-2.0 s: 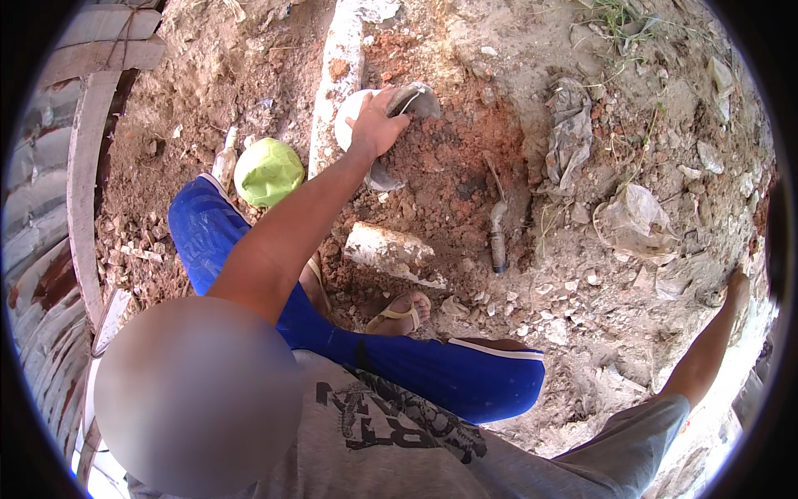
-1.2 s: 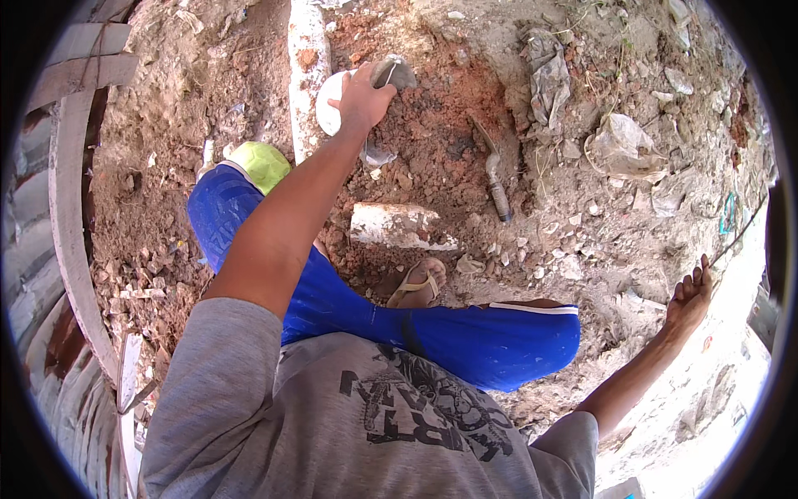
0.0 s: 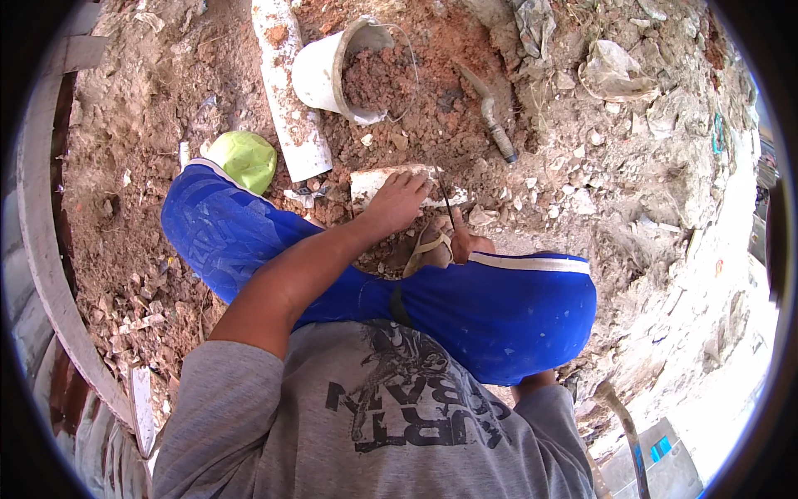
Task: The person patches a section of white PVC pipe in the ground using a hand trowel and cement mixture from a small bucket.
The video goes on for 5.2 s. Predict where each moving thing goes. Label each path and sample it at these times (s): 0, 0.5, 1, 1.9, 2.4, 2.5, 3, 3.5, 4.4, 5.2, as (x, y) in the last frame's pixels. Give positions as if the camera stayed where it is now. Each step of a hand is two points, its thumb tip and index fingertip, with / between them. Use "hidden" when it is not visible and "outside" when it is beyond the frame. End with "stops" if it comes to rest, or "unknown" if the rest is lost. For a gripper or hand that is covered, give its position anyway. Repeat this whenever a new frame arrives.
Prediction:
thin hacksaw blade: (446, 203) (447, 205) (446, 189) (442, 188) (443, 182) (442, 188) (443, 178) (442, 190) (441, 178) (597, 125)
left hand: (416, 208)/(424, 184) (417, 216)/(434, 188) (415, 210)/(438, 187) (413, 200)/(434, 180) (417, 197)/(435, 179) (415, 197)/(434, 180) (413, 197)/(437, 178) (411, 199)/(435, 178) (411, 199)/(435, 180) (429, 120)/(453, 92)
right hand: (457, 231)/(456, 212) (454, 244)/(454, 208) (453, 231)/(455, 195) (451, 238)/(454, 201) (446, 225)/(449, 190) (445, 231)/(448, 195) (441, 216)/(448, 183) (449, 232)/(449, 196) (445, 219)/(446, 184) (545, 122)/(540, 120)

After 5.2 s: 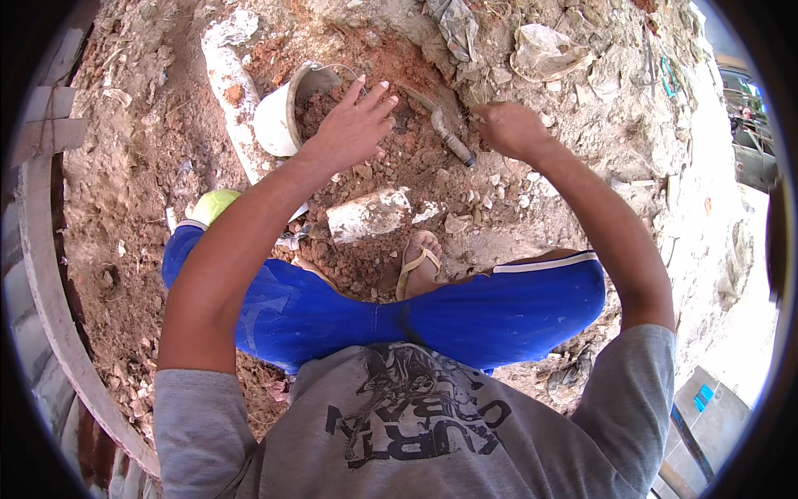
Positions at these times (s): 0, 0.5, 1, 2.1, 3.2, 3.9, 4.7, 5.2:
small white plastic bucket: (294, 116) (299, 116) (300, 118) (298, 121) (313, 112) (310, 113) (307, 114) (300, 119)
metal hand trowel: (438, 120) (434, 108) (426, 98) (445, 124) (467, 122) (429, 92) (418, 76) (437, 106)
thin hacksaw blade: (533, 109) (626, 50) stops
left hand: (381, 147)/(397, 116) (307, 114)/(291, 77) (323, 106)/(294, 80) (323, 108)/(297, 81) (338, 101)/(312, 73) unknown
right hand: (490, 120)/(485, 119) (456, 129)/(458, 115) (440, 118)/(432, 95) (447, 149)/(451, 130) (470, 146)/(471, 140) (439, 116)/(443, 113) (425, 93)/(426, 90) (432, 127)/(440, 115)

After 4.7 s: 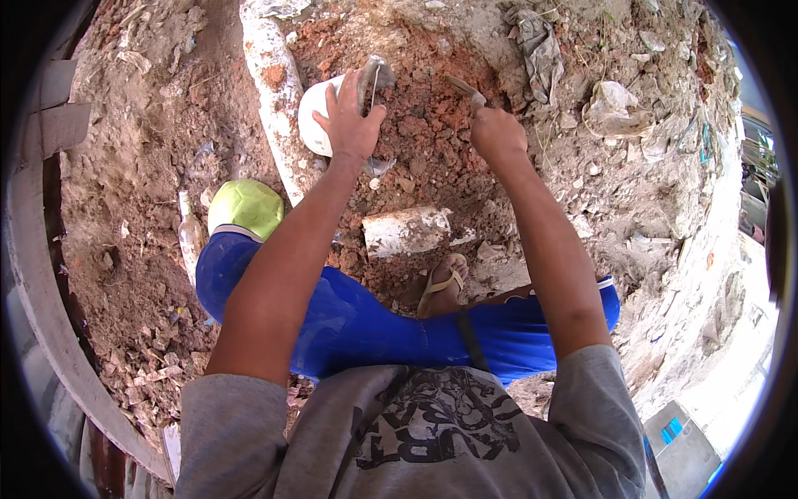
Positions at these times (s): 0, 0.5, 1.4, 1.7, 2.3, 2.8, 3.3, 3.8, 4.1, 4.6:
metal hand trowel: (476, 100) (489, 134) (433, 168) (440, 145) (498, 251) (495, 211) (477, 195) (521, 178) (493, 187) (494, 187)
left hand: (383, 109)/(356, 73) (371, 110)/(345, 74) (368, 116)/(353, 76) (358, 115)/(342, 75) unknown
right hand: (478, 117)/(476, 113) (478, 153)/(485, 140) (412, 178)/(436, 174) (416, 175)/(432, 172) (473, 246)/(468, 253) (470, 217)/(471, 220) (459, 211)/(467, 217) (524, 187)/(528, 191) (507, 198)/(508, 189) (503, 195)/(511, 200)

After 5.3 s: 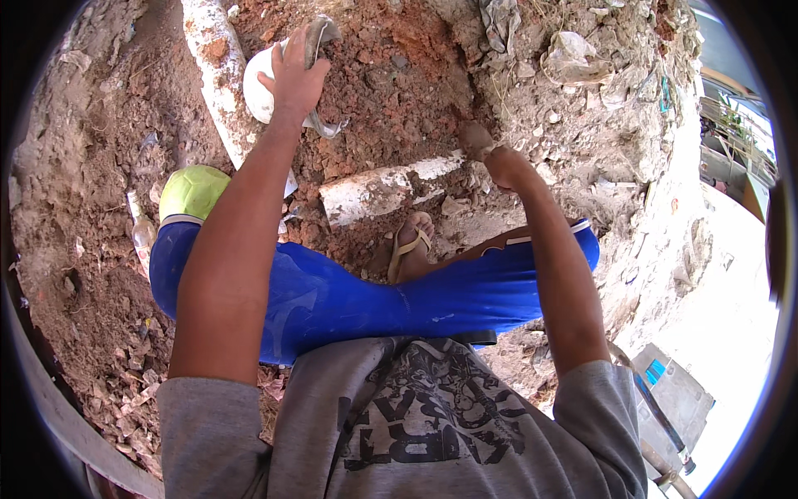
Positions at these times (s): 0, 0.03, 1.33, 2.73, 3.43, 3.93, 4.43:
metal hand trowel: (483, 148) (473, 146) (435, 115) (367, 151) (333, 168) (438, 113) (423, 126)
left hand: (328, 62)/(305, 28) (330, 62)/(307, 28) (309, 80)/(296, 36) unknown
right hand: (485, 169)/(496, 165) (473, 169)/(483, 166) (407, 139)/(420, 133) (407, 160)/(378, 143) (367, 161)/(354, 151) (472, 120)/(457, 105) (452, 120)/(447, 112)

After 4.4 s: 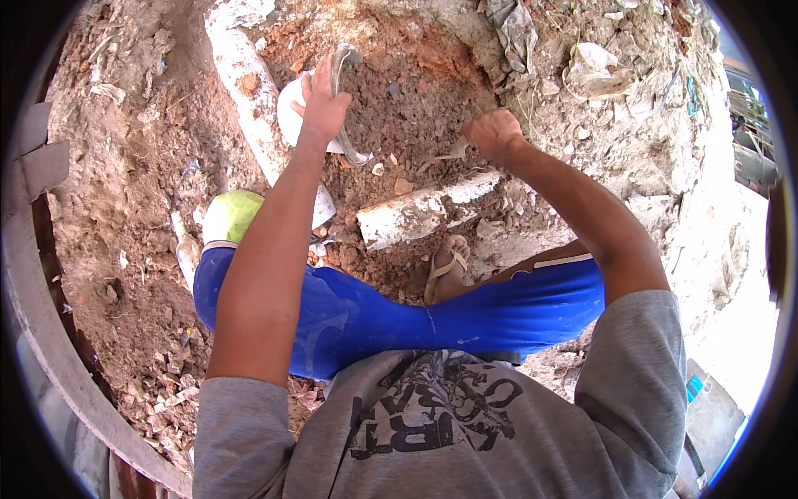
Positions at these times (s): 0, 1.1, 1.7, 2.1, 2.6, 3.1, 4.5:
small white plastic bucket: (320, 109) (311, 111) (323, 108) (321, 106) (313, 105) (320, 107) (710, 287)
metal hand trowel: (458, 150) (463, 165) (390, 127) (367, 135) (436, 143) (449, 165) hidden
left hand: (347, 96)/(328, 56) (338, 98)/(319, 60) (349, 98)/(329, 61) (345, 80)/(323, 60) (304, 90)/(291, 82) (253, 99)/(256, 89) (734, 297)/(738, 255)
right hand: (485, 142)/(481, 135) (452, 170)/(459, 178) (374, 155)/(387, 148) (366, 172)/(369, 163) (419, 169)/(431, 152) (308, 162)/(305, 138) (667, 345)/(674, 341)

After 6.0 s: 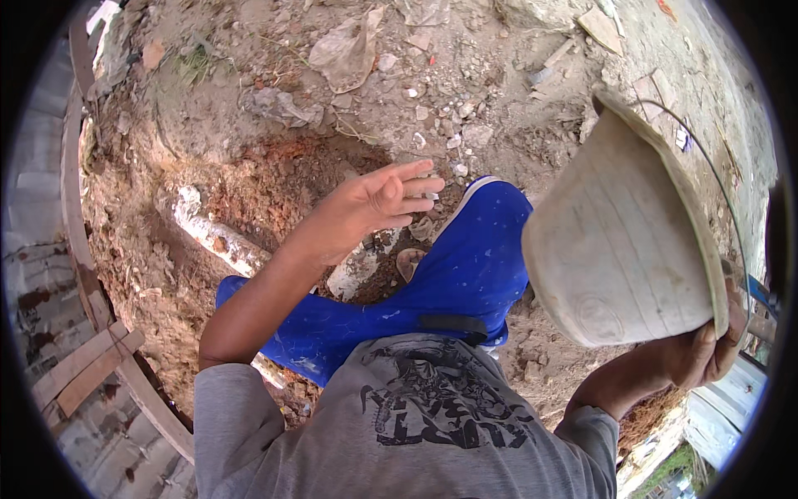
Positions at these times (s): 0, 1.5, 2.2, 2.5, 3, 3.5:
small white plastic bucket: (630, 237) (253, 273) (235, 279) stops
metal hand trowel: hidden (249, 186) (301, 248) (328, 242) (318, 240) (272, 233)
left hand: (390, 179)/(421, 169) (229, 292)/(210, 279) (213, 285)/(207, 278) (212, 285)/(206, 279) (216, 279)/(206, 272) (219, 270)/(208, 267)
right hand: (695, 324)/(715, 297) (264, 186)/(272, 175) (315, 256)/(321, 240) (342, 248)/(347, 237) (331, 245)/(339, 238) (276, 240)/(288, 230)

